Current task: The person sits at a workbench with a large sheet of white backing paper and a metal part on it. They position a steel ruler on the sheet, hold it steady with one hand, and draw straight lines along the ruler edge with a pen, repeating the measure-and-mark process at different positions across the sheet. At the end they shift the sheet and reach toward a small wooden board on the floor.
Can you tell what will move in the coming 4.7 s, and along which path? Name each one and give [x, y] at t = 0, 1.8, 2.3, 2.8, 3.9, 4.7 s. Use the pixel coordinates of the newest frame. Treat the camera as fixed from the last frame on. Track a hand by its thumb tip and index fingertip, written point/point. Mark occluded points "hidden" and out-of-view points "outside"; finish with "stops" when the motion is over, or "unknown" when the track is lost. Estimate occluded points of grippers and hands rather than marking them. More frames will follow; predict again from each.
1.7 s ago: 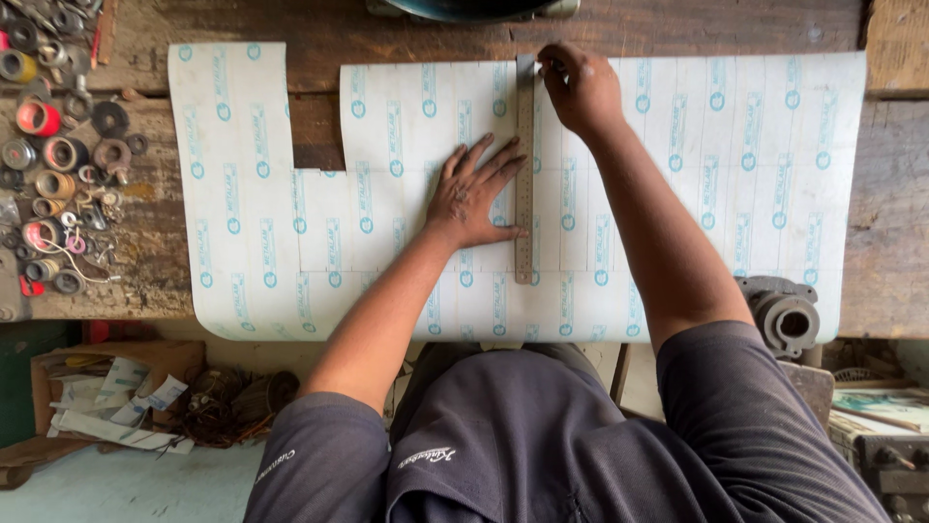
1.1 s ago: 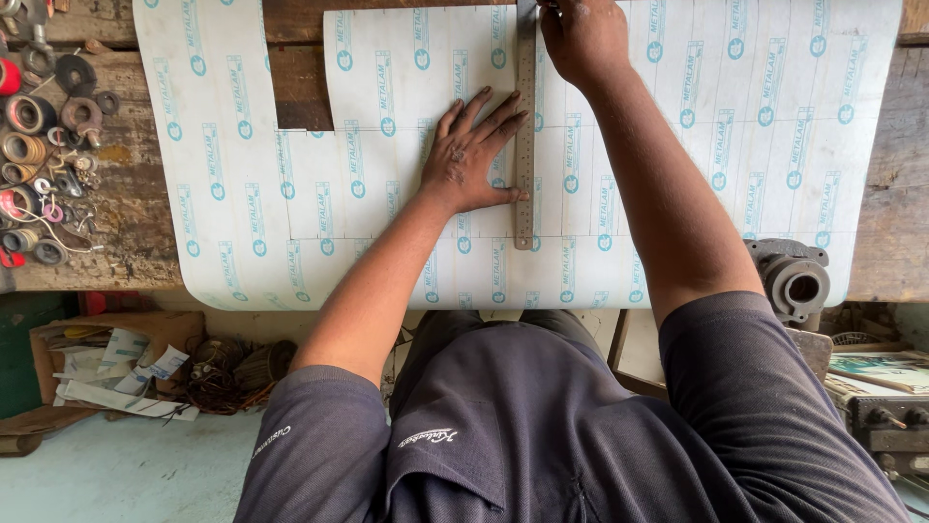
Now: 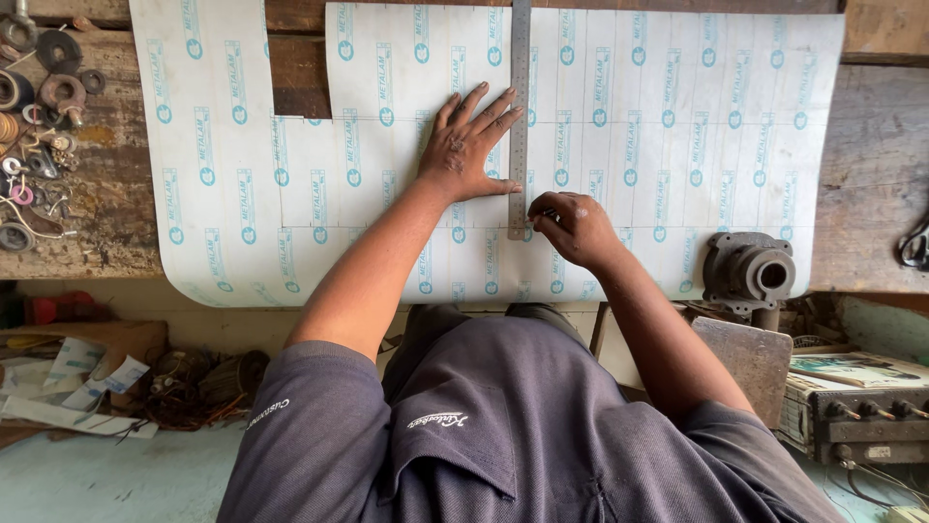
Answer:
steel ruler: [518, 119] [491, 117] [491, 122] [491, 121] [495, 113] [467, 126]
short red pencil: [543, 216] [513, 15] hidden hidden [523, 209] [498, 14]
left hand: [517, 198]/[520, 108] [490, 196]/[488, 107] [492, 194]/[489, 107] [493, 195]/[490, 107] [497, 186]/[495, 95] [467, 199]/[463, 114]
right hand: [538, 219]/[533, 215] [509, 11]/[509, 3] unknown

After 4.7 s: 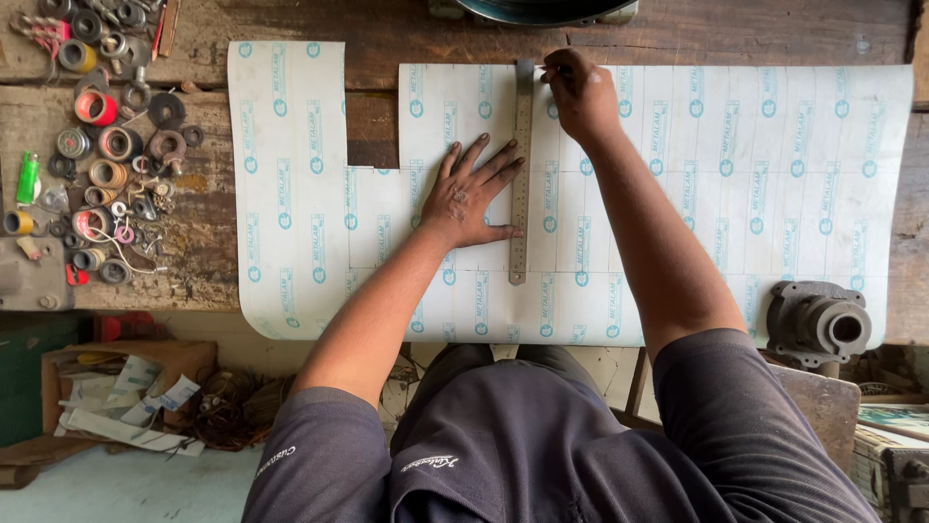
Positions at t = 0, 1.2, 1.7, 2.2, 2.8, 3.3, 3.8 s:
steel ruler: [521, 171] [522, 172] [522, 172] [522, 170] [527, 166] [519, 166] [500, 169]
short red pencil: [555, 70] hidden hidden hidden [548, 265] [580, 231] [547, 98]
left hand: [519, 241]/[517, 160] [524, 244]/[524, 160] [523, 243]/[523, 160] [524, 243]/[525, 160] [527, 240]/[528, 158] [520, 229]/[520, 147] [498, 231]/[498, 156]

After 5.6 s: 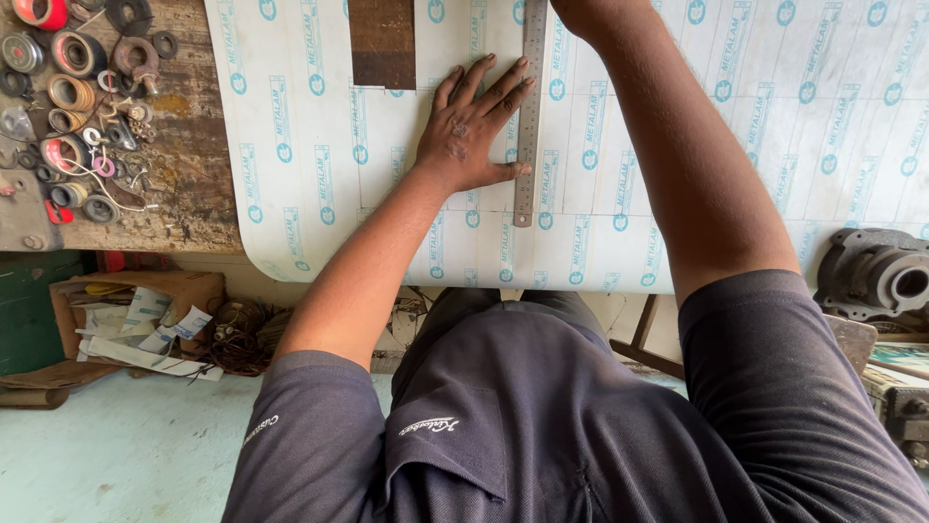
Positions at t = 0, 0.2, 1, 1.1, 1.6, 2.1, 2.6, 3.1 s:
steel ruler: [530, 97] [531, 95] [543, 80] [541, 81] [512, 81] [509, 81] [511, 87] [505, 90]
short red pencil: hidden hidden [560, 204] [567, 194] [596, 158] [607, 137] [584, 109] outside
left hand: [525, 176]/[530, 77] [527, 175]/[532, 76] [536, 164]/[542, 65] [536, 162]/[541, 62] [512, 152]/[520, 34] [508, 148]/[519, 15] [507, 160]/[518, 26] [503, 164]/[506, 32]

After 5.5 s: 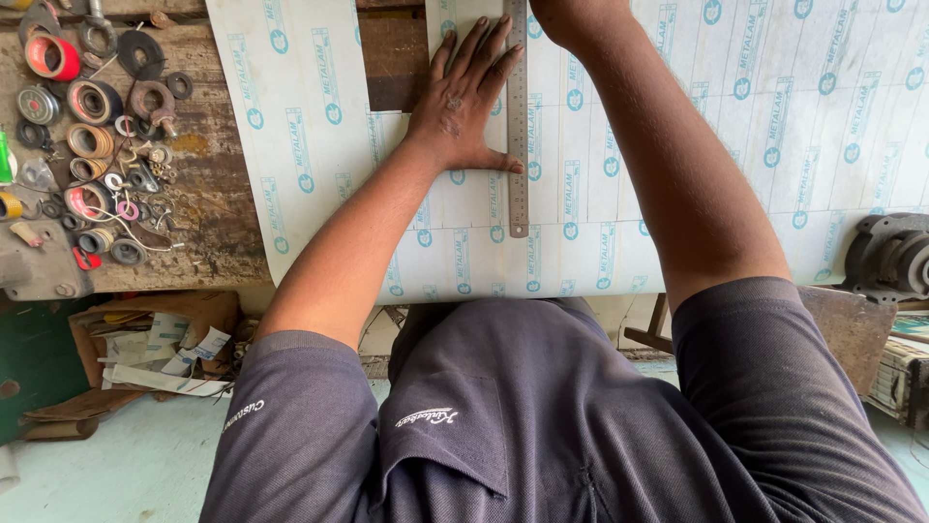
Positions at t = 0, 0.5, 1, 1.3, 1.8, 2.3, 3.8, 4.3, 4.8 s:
steel ruler: [517, 105] [519, 106] [519, 105] [519, 106] [523, 100] [507, 92] [496, 102] stops
short red pencil: hidden hidden hidden [543, 174] [548, 218] [613, 142] outside [519, 35] [520, 104]
left hand: [518, 180]/[517, 42] [519, 181]/[519, 44] [520, 177]/[517, 41] [522, 172]/[519, 41] [523, 170]/[521, 34] [511, 167]/[506, 31] [500, 177]/[489, 47] stops

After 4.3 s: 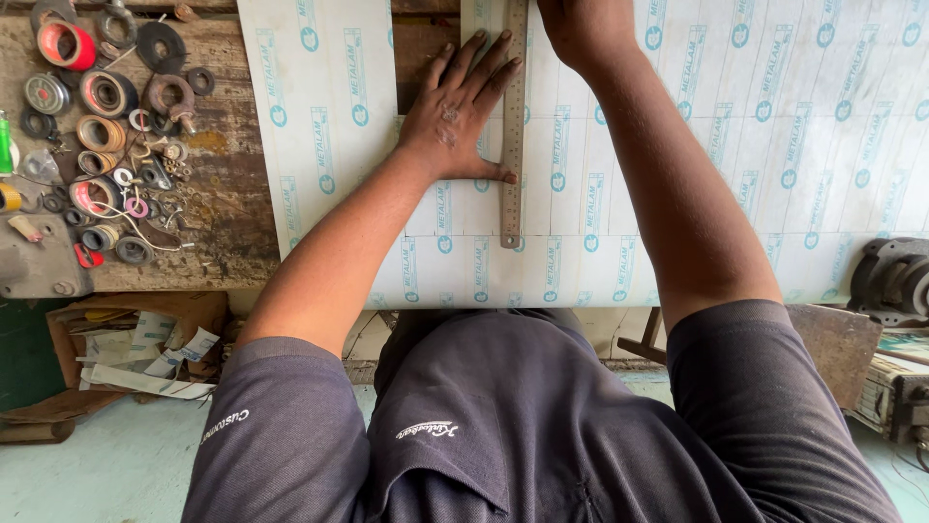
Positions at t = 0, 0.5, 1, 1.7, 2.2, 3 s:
steel ruler: [514, 113] [514, 111] [518, 108] [511, 95] [485, 103] [489, 106]
short red pencil: [544, 46] [542, 114] [540, 173] [597, 177] [564, 53] outside
left hand: [513, 186]/[512, 55] [514, 188]/[513, 56] [518, 178]/[518, 49] [508, 170]/[512, 36] [488, 174]/[483, 43] [492, 179]/[487, 52]

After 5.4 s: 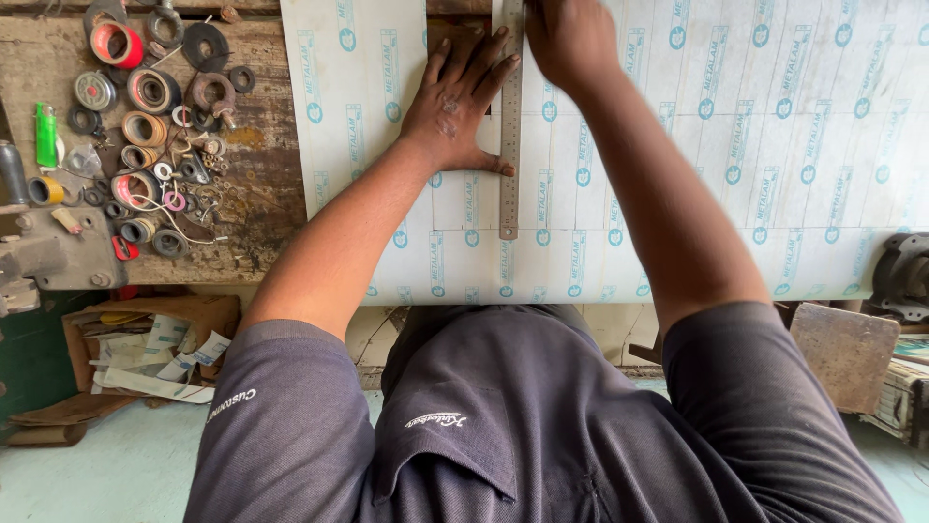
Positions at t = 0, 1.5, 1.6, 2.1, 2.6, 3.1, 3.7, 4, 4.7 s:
steel ruler: [511, 110] [526, 104] [523, 104] [475, 126] [466, 153] [485, 161] stops
short red pencil: hidden outside outside [597, 184] [556, 186] [518, 117] [509, 112] [504, 115] [507, 221]
left hand: [513, 182]/[512, 52] [528, 170]/[525, 42] [524, 172]/[521, 45] [475, 186]/[471, 73] [467, 207]/[464, 102] [482, 222]/[483, 121] [480, 227]/[481, 124] [481, 230]/[482, 125] [489, 233]/[488, 127]

